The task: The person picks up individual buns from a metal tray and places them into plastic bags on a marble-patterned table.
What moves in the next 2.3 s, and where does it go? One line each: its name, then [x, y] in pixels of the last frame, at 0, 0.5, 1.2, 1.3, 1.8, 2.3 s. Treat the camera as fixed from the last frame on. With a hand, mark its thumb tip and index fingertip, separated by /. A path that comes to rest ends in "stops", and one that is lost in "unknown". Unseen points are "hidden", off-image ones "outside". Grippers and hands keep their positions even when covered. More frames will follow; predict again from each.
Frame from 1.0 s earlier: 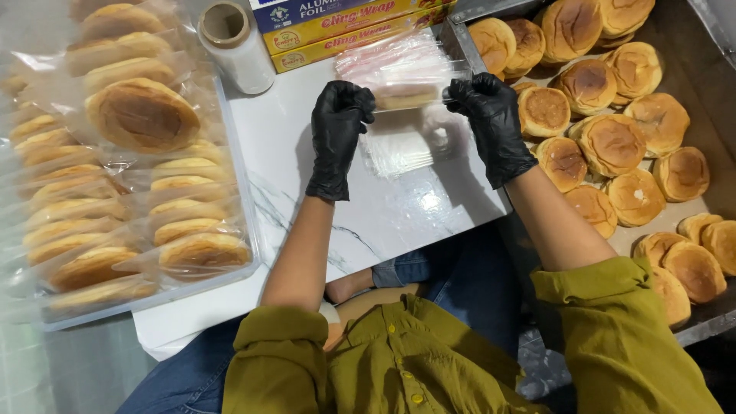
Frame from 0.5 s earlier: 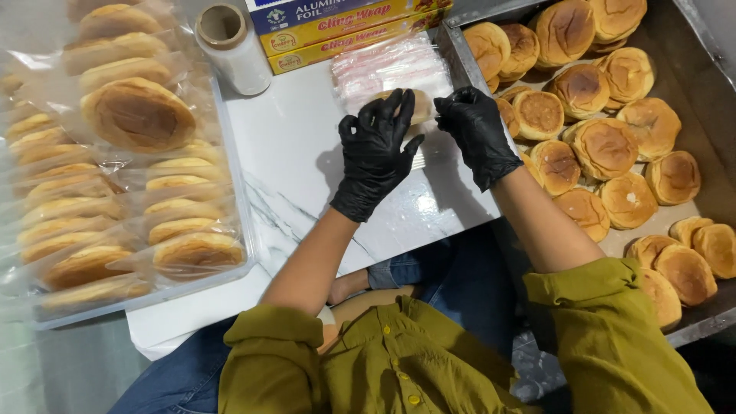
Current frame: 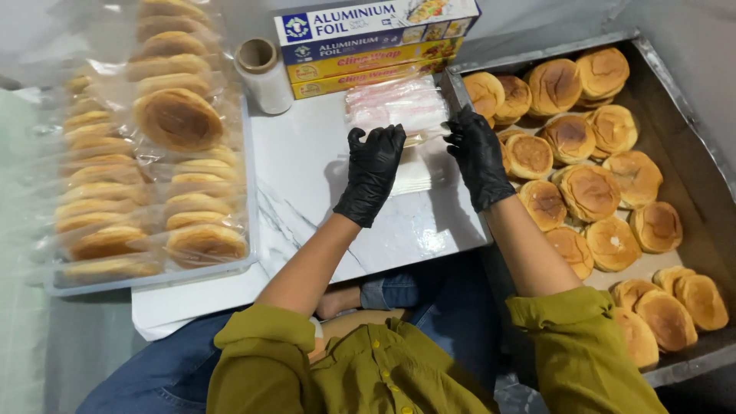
bun in a clear plastic bag: [411, 138] [222, 151] [185, 149] [180, 151] stops
left hand: [387, 145]/[399, 128] [200, 147]/[201, 117] [168, 157]/[146, 121] [168, 157]/[130, 105] [347, 191]/[320, 148] [344, 189]/[318, 151]
right hand: [460, 114]/[461, 118] [476, 105]/[460, 118] [484, 110]/[463, 123] [479, 113]/[459, 126] [386, 183]/[402, 136] [381, 181]/[406, 135]

